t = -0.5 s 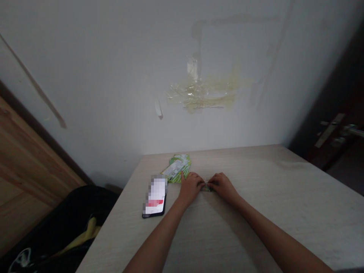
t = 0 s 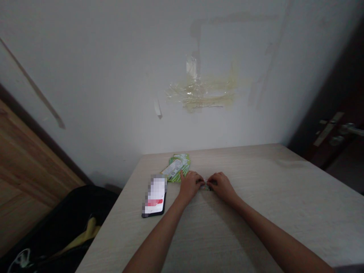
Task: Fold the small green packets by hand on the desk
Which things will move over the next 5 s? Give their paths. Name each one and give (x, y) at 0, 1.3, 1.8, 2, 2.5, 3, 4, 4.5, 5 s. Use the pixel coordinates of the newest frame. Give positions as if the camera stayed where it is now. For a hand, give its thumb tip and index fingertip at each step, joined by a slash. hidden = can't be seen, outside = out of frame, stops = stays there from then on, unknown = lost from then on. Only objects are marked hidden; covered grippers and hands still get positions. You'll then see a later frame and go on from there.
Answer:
left hand: (204, 182)/(204, 182) (206, 188)/(207, 187) stops
right hand: (209, 183)/(207, 183) (212, 181)/(209, 180) (212, 182)/(209, 179) (212, 181)/(210, 181) (210, 181)/(209, 179) (210, 185)/(209, 179) (210, 195)/(208, 181) (212, 185)/(210, 183) (211, 182)/(209, 181)

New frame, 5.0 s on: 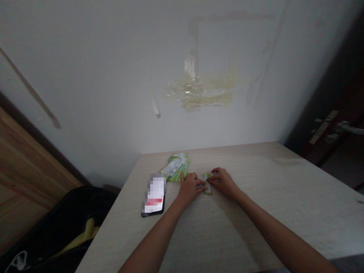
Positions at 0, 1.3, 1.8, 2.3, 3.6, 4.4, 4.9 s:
left hand: (206, 188)/(205, 184) (206, 187)/(205, 183) (206, 187)/(206, 184) (206, 188)/(206, 184) (205, 186)/(206, 185) (205, 185)/(203, 180) (203, 181)/(201, 175)
right hand: (210, 181)/(208, 180) (211, 179)/(208, 172) (210, 177)/(208, 175) (208, 179)/(207, 175) (208, 195)/(208, 175) (209, 193)/(209, 174) (211, 183)/(210, 179)

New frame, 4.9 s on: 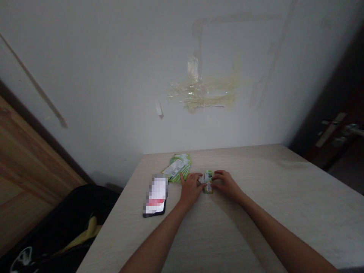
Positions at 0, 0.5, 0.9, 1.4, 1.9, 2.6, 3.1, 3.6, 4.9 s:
left hand: (205, 183)/(203, 176) (206, 182)/(203, 174) (199, 176)/(200, 173) (207, 183)/(207, 182) (206, 189)/(206, 183) (206, 186)/(206, 185) (205, 185)/(204, 183) stops
right hand: (212, 184)/(212, 180) (218, 174)/(218, 173) (218, 178)/(217, 178) (214, 185)/(210, 186) (213, 188)/(209, 184) (212, 188)/(210, 187) (211, 184)/(210, 183) (212, 183)/(211, 178) (212, 184)/(209, 182)

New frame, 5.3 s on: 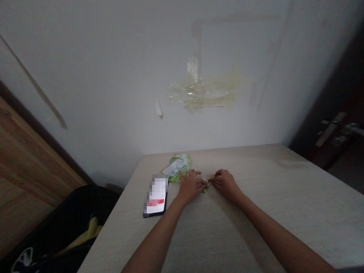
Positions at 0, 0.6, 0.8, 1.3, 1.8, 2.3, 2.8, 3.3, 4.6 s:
right hand: (212, 182)/(209, 180) (212, 182)/(210, 177) (213, 180)/(210, 176) (212, 180)/(211, 179) (212, 181)/(211, 179) (211, 185)/(211, 179) (211, 189)/(211, 179) (212, 193)/(211, 180) (213, 184)/(212, 184)

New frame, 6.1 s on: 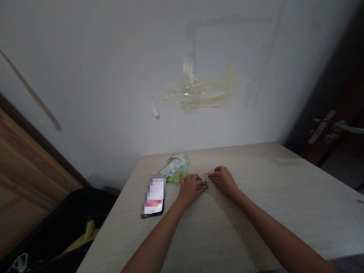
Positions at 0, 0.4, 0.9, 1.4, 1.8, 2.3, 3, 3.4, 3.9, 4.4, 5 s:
small green and white folded packet: (206, 183) (207, 183) (205, 182) (206, 182) (205, 176) (204, 175) (207, 179) stops
left hand: (205, 188)/(207, 184) (205, 187)/(207, 183) (205, 187)/(202, 180) (204, 184)/(204, 178) (202, 180)/(199, 171) (199, 179)/(198, 181) (207, 184)/(205, 176) (208, 182)/(204, 177) (209, 183)/(204, 178) (204, 180)/(203, 174) (205, 181)/(203, 175)

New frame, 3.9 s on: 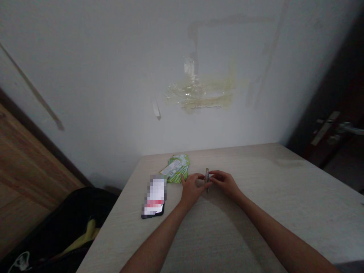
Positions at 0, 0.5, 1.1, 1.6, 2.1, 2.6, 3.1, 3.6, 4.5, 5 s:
left hand: (210, 183)/(205, 179) (205, 181)/(203, 175) (206, 182)/(203, 176) (204, 181)/(202, 174) (202, 180)/(201, 173) (201, 178)/(203, 177) (203, 180)/(202, 177) (202, 180)/(202, 179) (202, 182)/(203, 182) (206, 185)/(209, 182)
right hand: (210, 180)/(208, 174) (213, 176)/(209, 172) (210, 180)/(208, 175) (212, 177)/(210, 175) (213, 178)/(210, 176) (213, 177)/(211, 176) (210, 180)/(210, 179) (211, 181)/(213, 178) (210, 186)/(209, 178) (211, 185)/(209, 181)

